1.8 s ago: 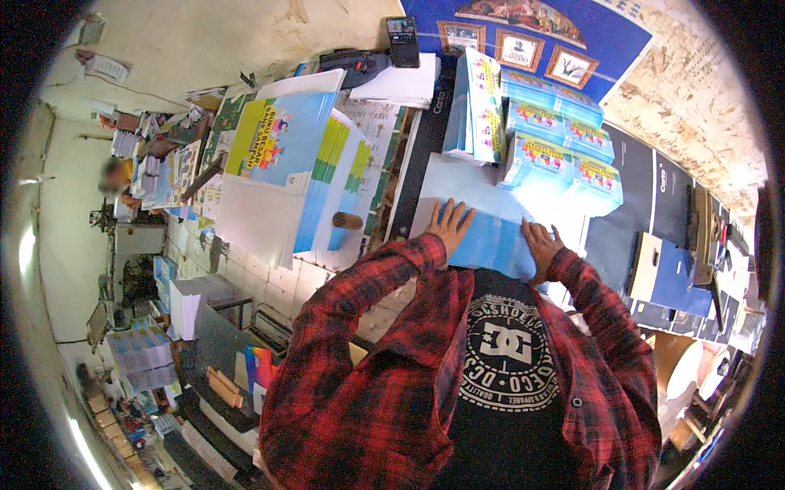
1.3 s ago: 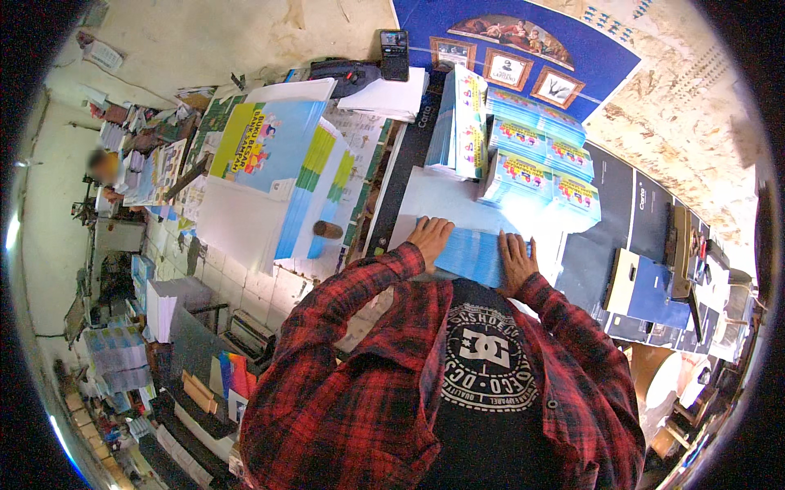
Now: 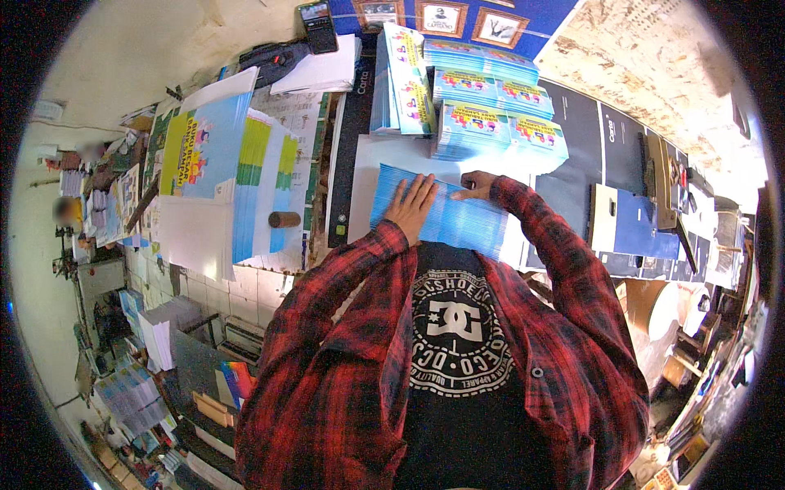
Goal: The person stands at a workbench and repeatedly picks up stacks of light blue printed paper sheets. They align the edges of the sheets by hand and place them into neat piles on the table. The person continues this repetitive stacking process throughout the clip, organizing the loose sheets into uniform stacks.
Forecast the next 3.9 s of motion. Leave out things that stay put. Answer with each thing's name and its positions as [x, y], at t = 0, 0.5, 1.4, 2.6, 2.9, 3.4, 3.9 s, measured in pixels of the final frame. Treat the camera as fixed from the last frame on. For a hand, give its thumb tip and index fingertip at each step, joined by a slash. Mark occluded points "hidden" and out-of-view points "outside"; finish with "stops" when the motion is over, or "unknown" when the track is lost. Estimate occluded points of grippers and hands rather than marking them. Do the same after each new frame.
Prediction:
left hand: [415, 230]/[434, 184] [415, 233]/[435, 186] [417, 238]/[435, 187] [429, 165]/[419, 129] [362, 43]/[319, 30] [366, 30]/[324, 17] [364, 29]/[323, 15]
right hand: [455, 199]/[465, 186] [454, 188]/[464, 183] [460, 183]/[442, 161] [443, 238]/[454, 186] stops

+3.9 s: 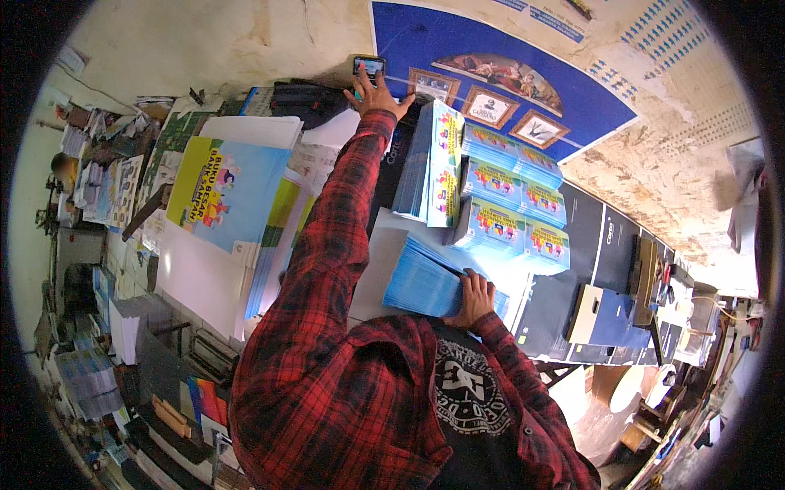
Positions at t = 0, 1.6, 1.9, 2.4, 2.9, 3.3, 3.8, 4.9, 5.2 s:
large stack of light blue booklets: [439, 287] [447, 302] stops
bundle of light blue booklets: [453, 261] [455, 258] [454, 257] [454, 255] [455, 253] [455, 253] [454, 255] [450, 258] [489, 273]
left hand: [412, 97]/[374, 69] [438, 301]/[434, 270] [438, 301]/[433, 269] [438, 301]/[435, 268] [439, 301]/[434, 267] [438, 300]/[433, 267] [438, 300]/[435, 268] [436, 310]/[430, 274] [412, 317]/[433, 276]
right hand: [444, 319]/[464, 274] [464, 278]/[460, 271] [463, 278]/[460, 272] [466, 272]/[458, 261] [464, 280]/[458, 267] [464, 277]/[460, 266] [464, 272]/[463, 266] [456, 274]/[458, 258] [501, 286]/[502, 273]

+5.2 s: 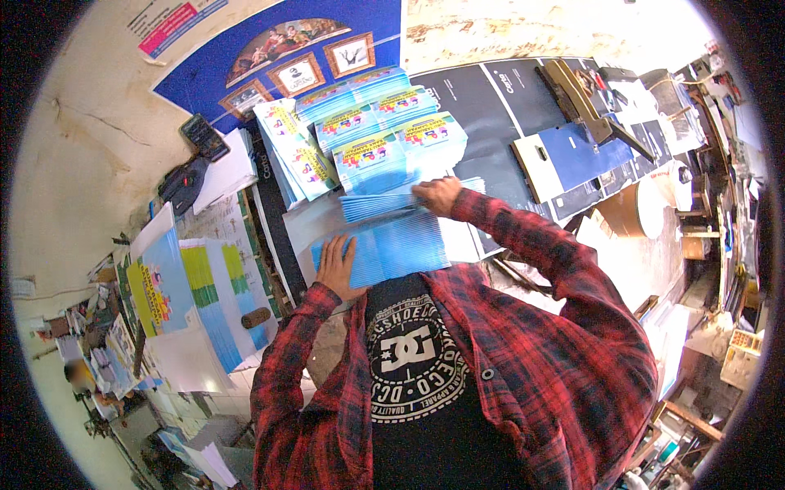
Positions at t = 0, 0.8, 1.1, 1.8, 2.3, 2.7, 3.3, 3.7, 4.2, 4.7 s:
bundle of light blue booklets: [408, 200] [535, 87] [476, 85] [470, 71] stops
left hand: [367, 285]/[352, 239] [353, 292]/[345, 244] [352, 298]/[342, 254] [349, 290]/[343, 251] [366, 283]/[347, 234] [369, 277]/[352, 227] [375, 283]/[360, 249] [373, 279]/[355, 242] [373, 281]/[356, 245] [375, 285]/[357, 244]
right hand: [422, 202]/[413, 191] [541, 103]/[540, 100] [481, 89]/[481, 92] [480, 74]/[474, 83] [374, 225]/[364, 219] [376, 214]/[364, 209] [395, 220]/[377, 226] [383, 226]/[379, 221] [384, 238]/[376, 231] [384, 235]/[378, 230]

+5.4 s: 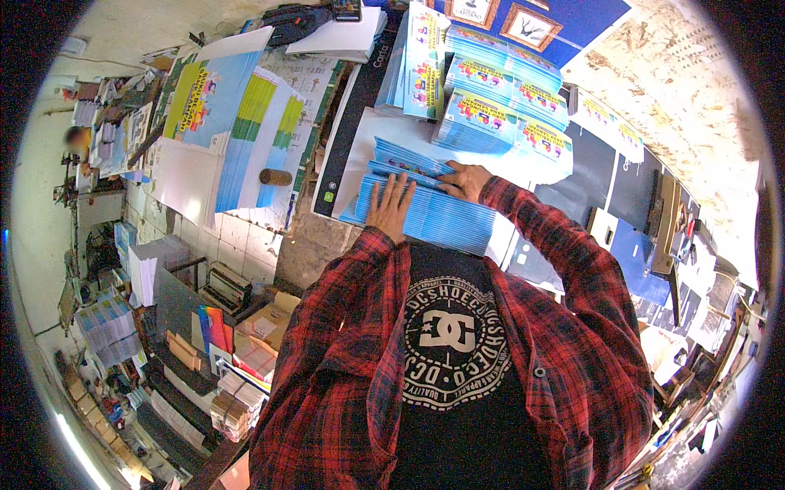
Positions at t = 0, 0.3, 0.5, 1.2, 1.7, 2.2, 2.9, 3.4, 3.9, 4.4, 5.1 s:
large stack of light blue booklets: [427, 216] [427, 216] [428, 216] [420, 216] [423, 217] [414, 215] [408, 218] [419, 209] [425, 213] stops
bundle of light blue booklets: [437, 167] [435, 166] [436, 165] [438, 171] [488, 174] [629, 148] [612, 119] stops
left hand: [402, 223]/[412, 181] [401, 221]/[411, 184] [400, 222]/[410, 186] [404, 226]/[406, 194] [405, 225]/[402, 193] [392, 223]/[390, 196] [380, 237]/[387, 198] [395, 223]/[399, 186] [398, 215]/[407, 181] stops
right hand: [443, 189]/[439, 179] [445, 187]/[441, 177] [446, 187]/[442, 177] [442, 185]/[442, 166] [497, 194]/[499, 168] [636, 155]/[632, 142] [628, 157]/[613, 149] [606, 130]/[602, 117] [433, 192]/[427, 179] [442, 186]/[429, 172] [444, 188]/[430, 180]

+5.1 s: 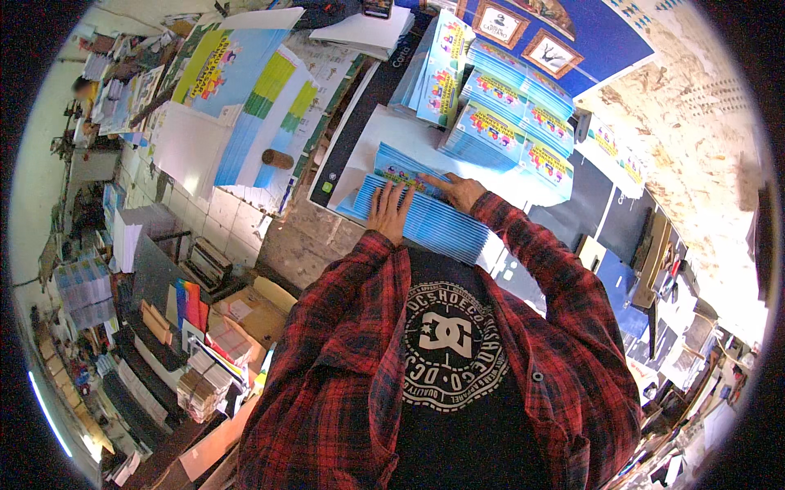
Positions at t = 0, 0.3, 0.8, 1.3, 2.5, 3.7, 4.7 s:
large stack of light blue booklets: [423, 220] [423, 221] [422, 221] [421, 221] [402, 224] [395, 215] [409, 220]
bundle of light blue booklets: [433, 178] [434, 177] [434, 179] [436, 179] [620, 169] [610, 156] [616, 164]
left hand: [395, 217]/[410, 185] [394, 215]/[412, 184] [395, 214]/[412, 185] [398, 215]/[411, 193] [387, 220]/[388, 206] [390, 210]/[388, 196] [409, 220]/[398, 204]
right hand: [444, 195]/[430, 185] [437, 204]/[429, 188] [440, 202]/[432, 188] [441, 199]/[435, 186] [631, 184]/[633, 167] [627, 168]/[620, 157] [626, 173]/[613, 174]

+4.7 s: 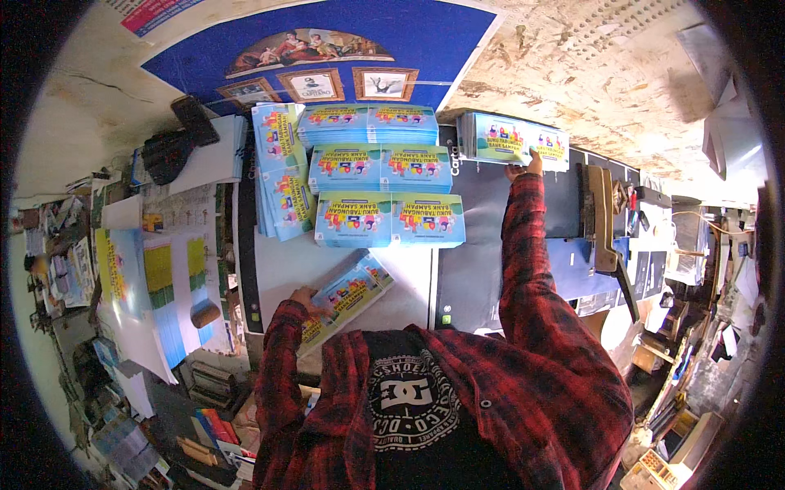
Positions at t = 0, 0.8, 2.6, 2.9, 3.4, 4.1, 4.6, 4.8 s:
large stack of light blue booklets: [340, 303] hidden [358, 300] stops
bundle of light blue booklets: [518, 140] [511, 149] [515, 181] [514, 186] [515, 187] [510, 187] [555, 161] [506, 134]
left hand: [333, 316]/[319, 301] [484, 146]/[455, 138] [492, 187]/[495, 161] [489, 187]/[495, 160] [487, 188]/[496, 160] [485, 194]/[497, 168] [349, 156]/[320, 118] [263, 240]/[226, 212]
right hand: [531, 145]/[519, 150] [531, 157]/[527, 158] [520, 208]/[533, 189] [519, 205]/[529, 198] [515, 207]/[525, 195] [511, 192]/[511, 178] [565, 164]/[567, 165] [517, 133]/[516, 151]

